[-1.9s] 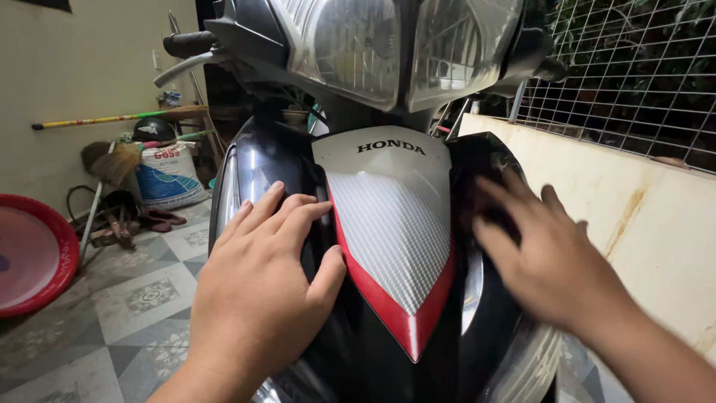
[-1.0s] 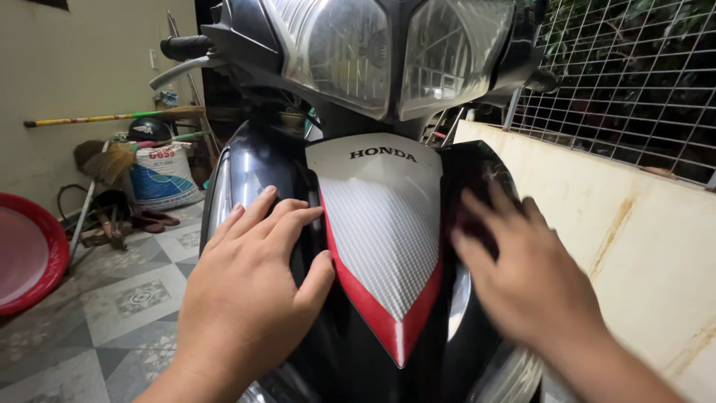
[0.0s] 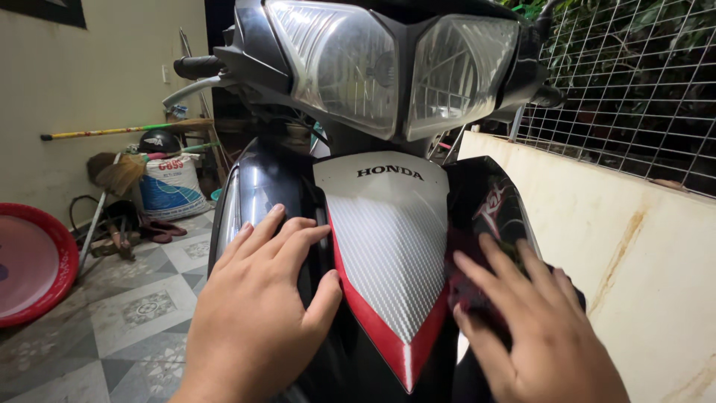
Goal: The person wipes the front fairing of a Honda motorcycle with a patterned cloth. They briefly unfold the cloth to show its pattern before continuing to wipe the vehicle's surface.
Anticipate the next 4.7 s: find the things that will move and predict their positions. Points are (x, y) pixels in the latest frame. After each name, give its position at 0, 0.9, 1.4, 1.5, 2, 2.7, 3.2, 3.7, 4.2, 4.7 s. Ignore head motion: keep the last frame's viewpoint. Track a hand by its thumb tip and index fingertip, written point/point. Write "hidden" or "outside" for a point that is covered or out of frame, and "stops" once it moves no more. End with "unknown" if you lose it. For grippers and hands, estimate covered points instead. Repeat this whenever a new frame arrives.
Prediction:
dark red patterned cloth: (492, 285) (483, 238) (491, 251) (487, 252) (497, 285) (502, 241) (507, 274) (498, 303) (502, 320) (499, 307)
right hand: (462, 321)/(459, 258) (462, 250)/(463, 209) (467, 264)/(460, 223) (462, 268)/(461, 223) (462, 317)/(456, 258) (486, 253)/(480, 213) (485, 295)/(473, 246) (470, 342)/(459, 273) (476, 355)/(461, 284) (464, 329)/(462, 268)

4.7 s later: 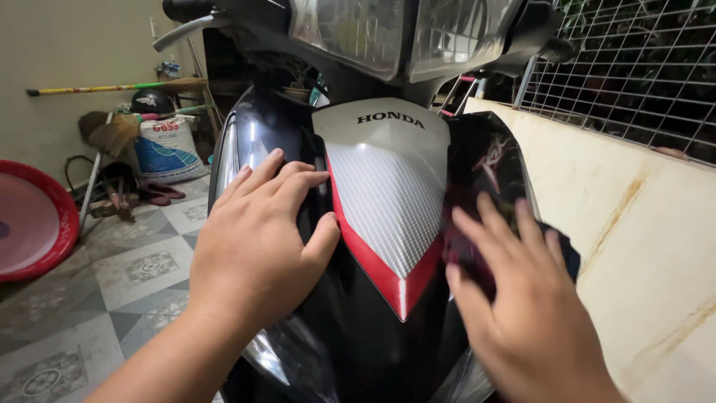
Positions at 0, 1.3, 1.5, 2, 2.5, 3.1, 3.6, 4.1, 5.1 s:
dark red patterned cloth: (492, 251) (493, 276) (483, 231) (489, 258) (491, 235) (478, 165) (472, 121) (493, 239) (486, 173)
right hand: (457, 270)/(458, 214) (455, 304)/(457, 242) (462, 250)/(463, 195) (461, 290)/(456, 230) (467, 248)/(464, 204) (456, 181)/(463, 143) (457, 134)/(465, 119) (470, 253)/(467, 203) (466, 196)/(463, 161)

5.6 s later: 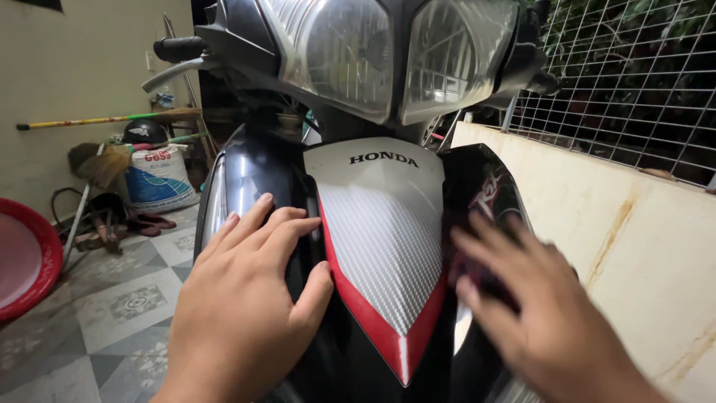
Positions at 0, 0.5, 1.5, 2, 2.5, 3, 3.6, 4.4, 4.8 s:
dark red patterned cloth: (490, 272) (494, 293) (486, 207) (496, 202) (490, 218) (488, 217) (473, 198) (489, 278) (483, 211)
right hand: (465, 293)/(457, 234) (468, 332)/(466, 267) (472, 225)/(472, 186) (481, 221)/(479, 187) (477, 233)/(477, 199) (471, 230)/(465, 192) (456, 217)/(456, 185) (456, 305)/(457, 250) (468, 227)/(465, 196)

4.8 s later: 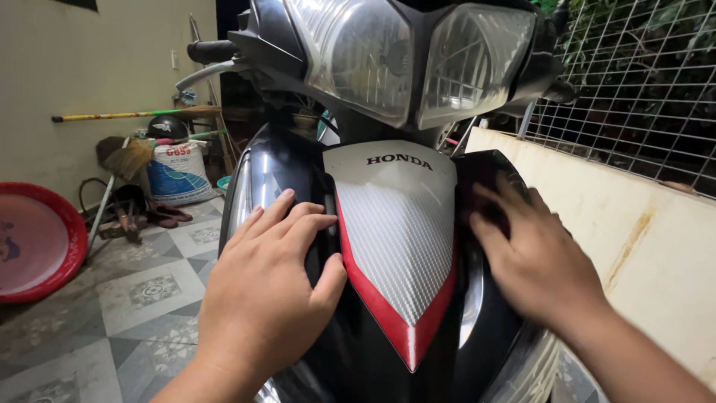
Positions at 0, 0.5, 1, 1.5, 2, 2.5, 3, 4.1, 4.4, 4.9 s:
dark red patterned cloth: (492, 210) (504, 206) (501, 262) (498, 289) (503, 287) (493, 244) (492, 230) (505, 289) (493, 232) (503, 206)
right hand: (478, 225)/(475, 196) (489, 220)/(486, 191) (493, 283)/(483, 235) (469, 325)/(468, 261) (466, 324)/(468, 259) (469, 260)/(473, 213) (479, 244)/(475, 206) (481, 320)/(477, 258) (476, 247)/(482, 202) (485, 218)/(493, 185)

